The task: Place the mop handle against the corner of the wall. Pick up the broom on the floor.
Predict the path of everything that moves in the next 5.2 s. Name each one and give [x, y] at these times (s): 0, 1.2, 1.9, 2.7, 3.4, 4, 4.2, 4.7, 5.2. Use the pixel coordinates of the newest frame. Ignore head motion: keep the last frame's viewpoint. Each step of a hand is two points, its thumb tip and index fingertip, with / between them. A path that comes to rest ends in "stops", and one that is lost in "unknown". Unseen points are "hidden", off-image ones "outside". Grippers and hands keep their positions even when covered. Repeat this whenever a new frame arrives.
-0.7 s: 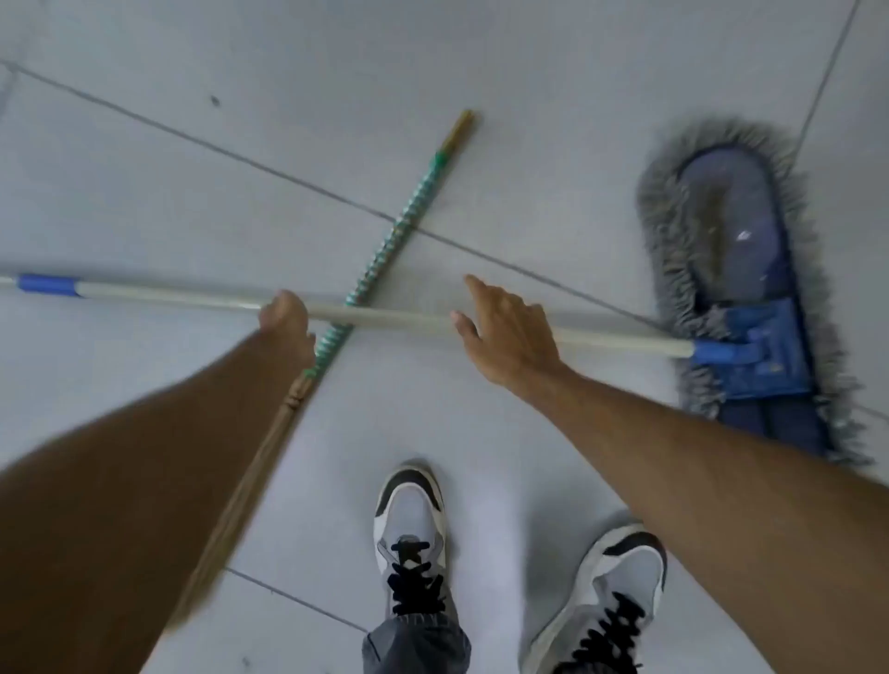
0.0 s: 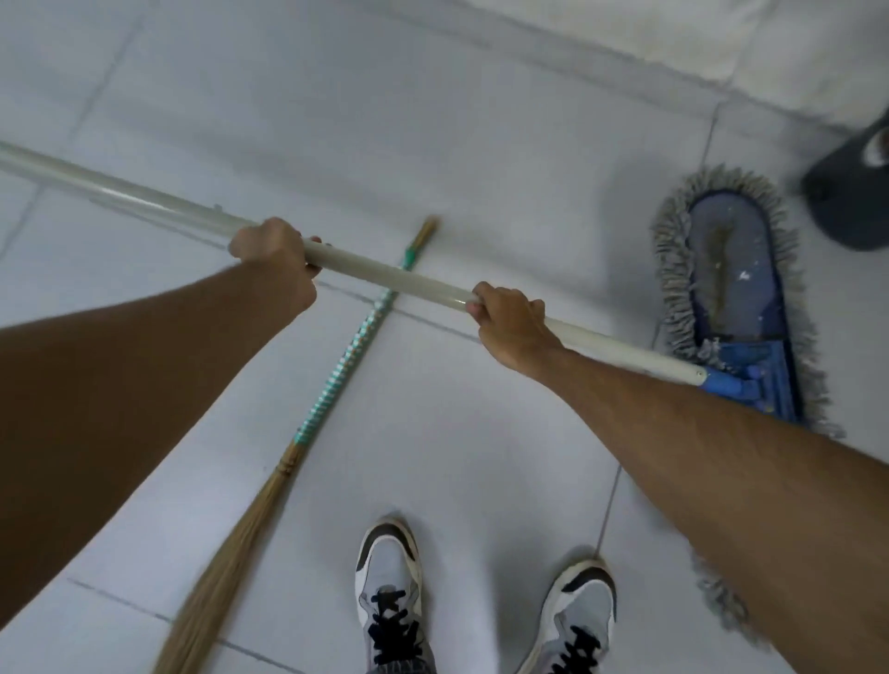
blue dust mop with white handle: [403, 281] hidden hidden outside outside stops

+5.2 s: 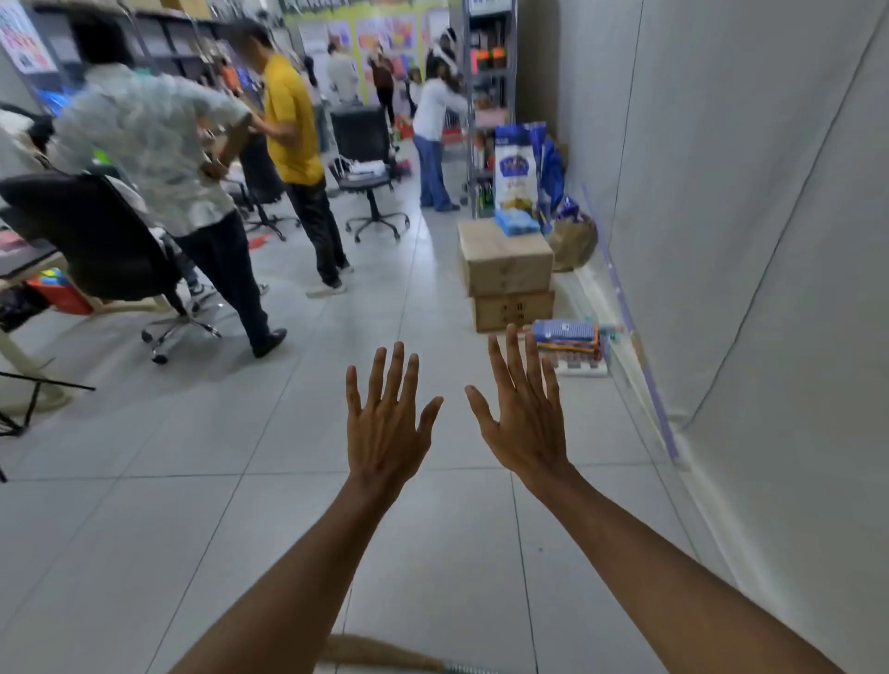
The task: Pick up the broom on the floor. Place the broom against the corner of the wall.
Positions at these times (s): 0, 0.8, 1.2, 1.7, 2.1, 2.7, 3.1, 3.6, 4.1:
grass broom with green striped handle: [410, 659] [410, 659] [451, 659] [570, 456] outside hidden hidden hidden hidden
left hand: [440, 403]/[415, 360] [452, 641]/[445, 614] [442, 665]/[449, 655] [549, 478]/[561, 470] [835, 409]/[865, 399] unknown
right hand: [470, 391]/[496, 340] [471, 641]/[481, 617] [489, 673]/[491, 663] [620, 498]/[624, 487] outside unknown

